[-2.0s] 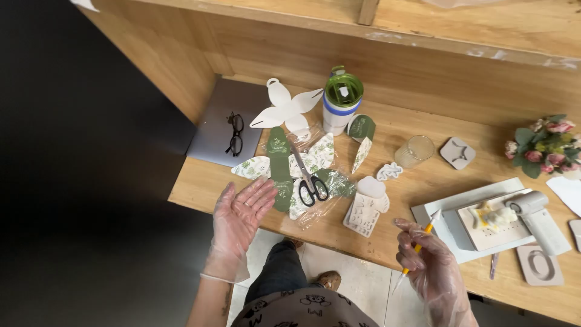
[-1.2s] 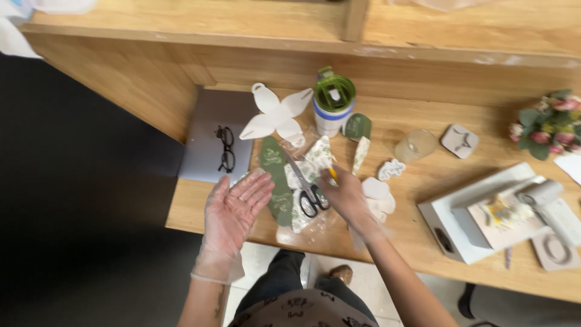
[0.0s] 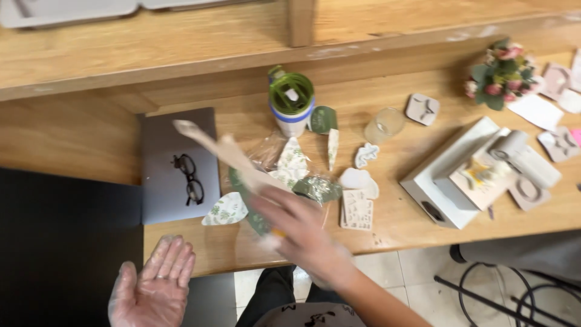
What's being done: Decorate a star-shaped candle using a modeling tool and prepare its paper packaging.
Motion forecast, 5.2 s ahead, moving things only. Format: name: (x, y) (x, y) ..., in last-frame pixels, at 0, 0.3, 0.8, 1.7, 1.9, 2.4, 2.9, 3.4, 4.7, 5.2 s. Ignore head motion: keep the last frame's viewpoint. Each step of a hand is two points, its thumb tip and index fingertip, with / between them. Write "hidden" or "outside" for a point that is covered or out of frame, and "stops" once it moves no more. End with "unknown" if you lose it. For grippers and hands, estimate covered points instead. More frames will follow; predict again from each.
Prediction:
yellow modeling tool with white tips: (277, 234) (344, 251) (357, 232) (392, 236) (419, 212) (388, 187) (378, 188) (388, 189) (530, 235) (531, 222)
white four-petal paper box template: (243, 168) (335, 179) (335, 177) (334, 174) (337, 172) (339, 170) (339, 171) (340, 169) (338, 175) (338, 175)
left hand: (126, 267)/(169, 242) (197, 219)/(231, 204) (329, 161)/(340, 167) (345, 176)/(339, 168) (349, 183)/(339, 161) (348, 178)/(343, 155) (346, 176)/(341, 155) (336, 166)/(330, 152) (465, 193)/(466, 169) (462, 192)/(466, 172)
right hand: (254, 226)/(248, 200) (343, 223)/(326, 217) (360, 235)/(347, 208) (390, 240)/(383, 210) (411, 203)/(393, 193) (395, 179)/(383, 180) (385, 181)/(376, 183) (388, 180)/(383, 183) (515, 224)/(523, 221) (515, 208)/(518, 209)

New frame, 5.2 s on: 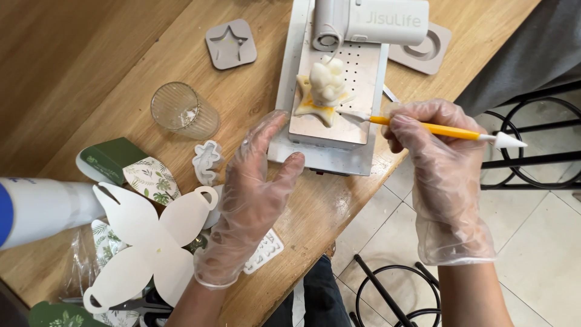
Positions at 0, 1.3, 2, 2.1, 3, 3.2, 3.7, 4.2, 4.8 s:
yellow modeling tool with white tips: (432, 129) (350, 177) (353, 175) (363, 182) (381, 170) (385, 165) (388, 168) (280, 235) (184, 269)
white four-petal paper box template: (157, 250) (157, 250) (157, 250) (157, 250) (157, 250) (157, 250) (157, 250) (157, 250) (129, 260)
left hand: (301, 158)/(287, 117) (291, 156)/(279, 109) (285, 157)/(277, 111) (283, 157)/(274, 112) (285, 156)/(277, 112) (285, 156)/(277, 112) (282, 158)/(274, 113) (88, 241)/(62, 203) (148, 291)/(141, 258)
right hand: (394, 121)/(400, 118) (330, 151)/(335, 156) (327, 154)/(336, 161) (336, 147)/(345, 157) (355, 147)/(364, 154) (358, 147)/(369, 151) (362, 149)/(374, 155) (257, 236)/(264, 224) (169, 262)/(172, 269)

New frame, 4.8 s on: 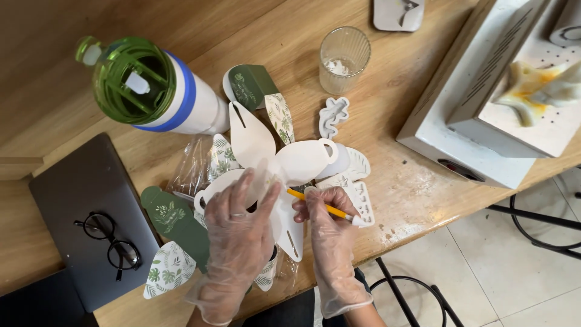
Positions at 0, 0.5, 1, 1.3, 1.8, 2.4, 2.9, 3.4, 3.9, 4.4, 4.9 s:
yellow modeling tool with white tips: (320, 204) (322, 210) (323, 198) (322, 192) (324, 192) (326, 191) (330, 192) (325, 186) outside (571, 172) outside
left hand: (267, 212)/(276, 180) (245, 209)/(261, 177) (238, 204)/(263, 179) (237, 196)/(267, 175) (240, 196)/(264, 181) (244, 193)/(273, 181) (244, 193)/(269, 180) (241, 193)/(269, 174) (276, 182)/(302, 156) (348, 176)/(383, 154) (342, 173)/(376, 150)
right hand: (307, 193)/(308, 200) (311, 200)/(315, 208) (305, 198)/(306, 198) (307, 195)/(305, 191) (311, 195)/(307, 190) (311, 189)/(311, 186) (317, 196)/(316, 188) (310, 189)/(309, 187) (573, 206)/outside (541, 152)/(560, 146) (564, 163)/outside

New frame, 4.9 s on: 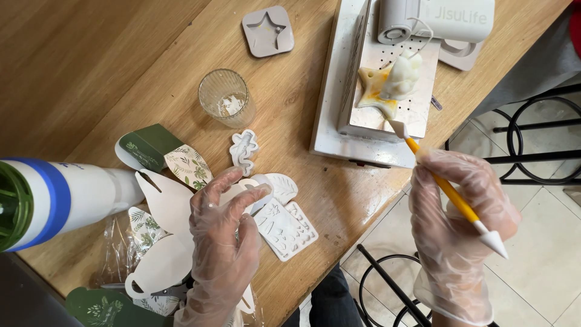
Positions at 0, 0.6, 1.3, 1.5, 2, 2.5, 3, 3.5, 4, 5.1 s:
yellow modeling tool with white tips: (441, 182) (433, 177) (477, 163) (485, 158) (491, 151) (483, 171) (381, 217) (338, 215) hidden (458, 134)
flat white cardboard box: (354, 145) (354, 145) (354, 145) (354, 145) (354, 145) (354, 145) (354, 145) (354, 145) (354, 145) (347, 128)
perforated metal box: (395, 86) (395, 86) (395, 86) (395, 86) (395, 86) (395, 86) (395, 86) (395, 86) (395, 86) (387, 102)
grey JisuLife portable fan: (434, 18) (434, 18) (434, 18) (434, 18) (434, 18) (434, 18) (434, 18) (434, 18) (434, 18) (395, 34)
white and yellow star-shaped candle: (390, 84) (390, 84) (390, 84) (390, 84) (390, 84) (390, 84) (390, 84) (390, 84) (390, 84) (385, 117)
left hand: (247, 223)/(268, 192) (250, 223)/(271, 192) (263, 223)/(285, 194) (264, 224)/(289, 195) (271, 221)/(297, 193) (284, 213)/(301, 181) (267, 234)/(279, 201) (236, 240)/(245, 212) (278, 134)/(295, 104) (325, 13)/(326, 14)
right hand: (417, 164)/(427, 162) (409, 166)/(414, 151) (455, 150)/(467, 151) (463, 145)/(473, 144) (486, 141)/(490, 142) (498, 168)/(482, 160) (395, 214)/(389, 217) (356, 216)/(345, 208) unknown

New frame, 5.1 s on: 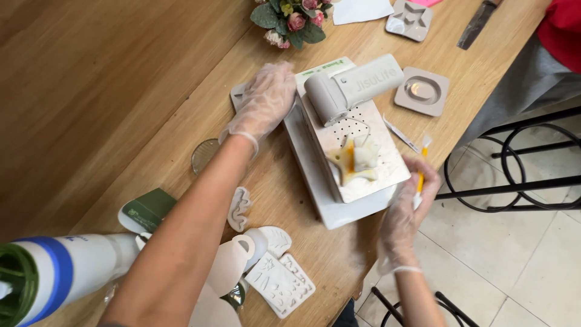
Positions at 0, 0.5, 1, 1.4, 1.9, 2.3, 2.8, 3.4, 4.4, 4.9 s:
yellow modeling tool with white tips: (422, 173) (432, 113) (459, 229) (441, 227) (466, 214) (453, 214) (428, 177) (421, 165) stops
flat white cardboard box: (322, 173) (315, 160) (264, 158) stops
perforated metal box: (356, 145) (351, 128) (353, 122) stops
grey JisuLife portable fan: (352, 87) (331, 77) (320, 90) stops
white and yellow star-shaped candle: (357, 158) (379, 137) (381, 129) stops
left hand: (290, 72)/(293, 71) (252, 112)/(254, 94) (286, 151)/(288, 128) (339, 169)/(343, 143) (341, 163)/(344, 139) (337, 165)/(340, 142) (341, 164)/(342, 143) stops
right hand: (412, 175)/(411, 159) (424, 118)/(421, 106) (532, 273)/(475, 226) (415, 210)/(424, 203) (447, 201)/(439, 199) (440, 205)/(454, 203) (412, 168)/(424, 162) (404, 156)/(418, 151) stops

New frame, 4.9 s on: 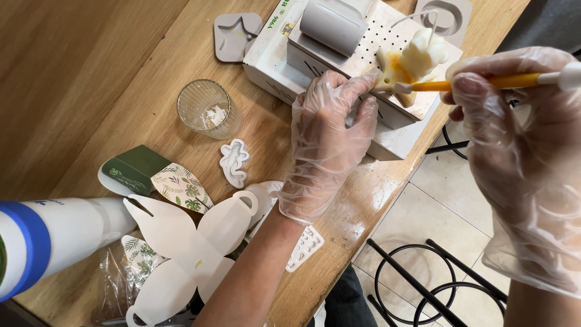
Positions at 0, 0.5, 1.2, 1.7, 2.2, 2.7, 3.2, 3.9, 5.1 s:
yellow modeling tool with white tips: (481, 84) (471, 79) (522, 110) (482, 181) (245, 275) (244, 269) (267, 264) (460, 181) (404, 187)
white four-petal paper box template: (198, 263) (198, 263) (198, 263) (198, 263) (198, 263) (182, 273) (185, 268) (198, 276) (198, 276)
left hand: (372, 103)/(376, 77) (372, 104)/(378, 78) (366, 115)/(369, 95) (350, 128)/(376, 125) (144, 322)/(146, 300) (212, 287)/(170, 264) (212, 282)/(172, 258) (359, 170)/(356, 148) (316, 162)/(330, 165)
right hand: (455, 79)/(479, 68) (447, 75)/(469, 64) outside/(552, 110) (481, 193)/(497, 180) (257, 291)/(243, 278) (248, 282)/(241, 269) (273, 270)/(268, 261) (457, 183)/(476, 184) (412, 194)/(418, 189)

